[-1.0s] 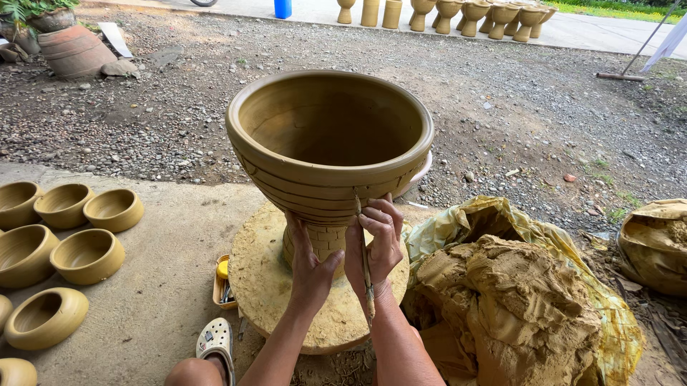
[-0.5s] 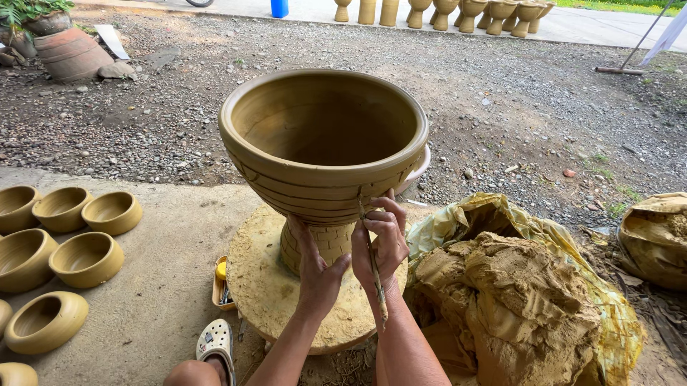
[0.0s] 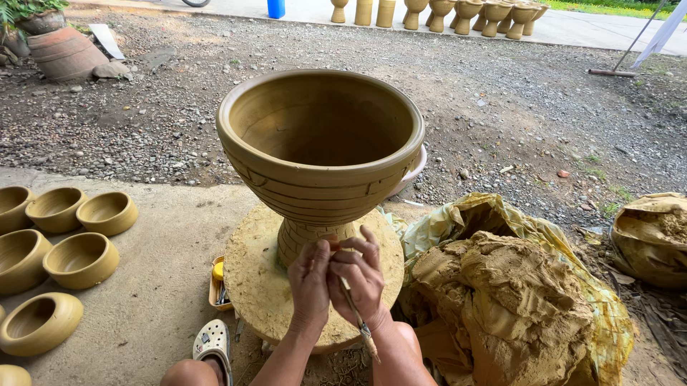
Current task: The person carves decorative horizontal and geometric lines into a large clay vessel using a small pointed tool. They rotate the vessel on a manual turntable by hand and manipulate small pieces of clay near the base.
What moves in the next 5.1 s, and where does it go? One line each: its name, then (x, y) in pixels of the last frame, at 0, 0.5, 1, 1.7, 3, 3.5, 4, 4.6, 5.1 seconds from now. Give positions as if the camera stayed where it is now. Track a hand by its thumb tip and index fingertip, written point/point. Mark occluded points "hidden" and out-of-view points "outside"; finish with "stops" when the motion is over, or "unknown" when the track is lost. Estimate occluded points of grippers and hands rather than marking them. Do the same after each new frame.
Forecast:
thin pointed carving tool: (357, 316) (354, 273) (357, 265) (363, 263) (355, 290) (343, 274) (348, 268) (354, 274) (366, 277)
left hand: (320, 248)/(335, 249) (310, 249)/(258, 217) (330, 248)/(277, 211) (338, 252)/(283, 214) (308, 246)/(266, 224) (328, 255)/(283, 210) (333, 258)/(288, 214) (338, 259)/(289, 214) (336, 251)/(288, 217)
right hand: (326, 258)/(331, 267) (341, 231)/(345, 236) (345, 218)/(349, 224) (354, 220)/(358, 227) (341, 250)/(345, 256) (336, 234)/(339, 237) (343, 229)/(345, 235) (349, 233)/(350, 240) (351, 238)/(352, 244)

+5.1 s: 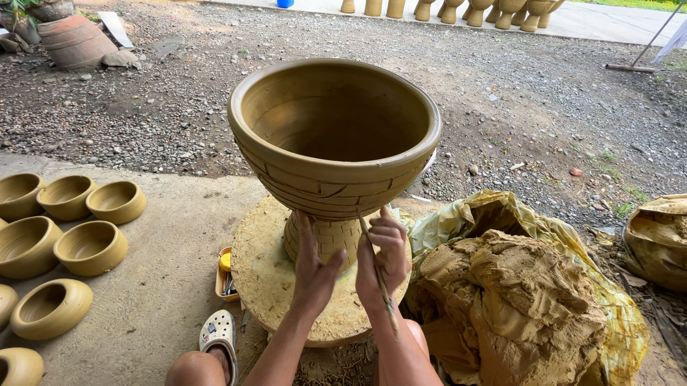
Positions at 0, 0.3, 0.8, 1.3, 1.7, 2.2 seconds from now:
thin pointed carving tool: (378, 273) (401, 336) (399, 353) (395, 352) (388, 359) (371, 356)
left hand: (346, 246)/(299, 210) (352, 289)/(353, 284) (348, 319)/(352, 311) (358, 320)/(359, 330) (348, 324)/(352, 317) (348, 328)/(357, 319)
right hand: (363, 234)/(365, 240) (354, 298)/(365, 301) (371, 343)/(383, 337) (375, 346)/(387, 343) (367, 351)/(383, 346) (358, 377)/(368, 371)

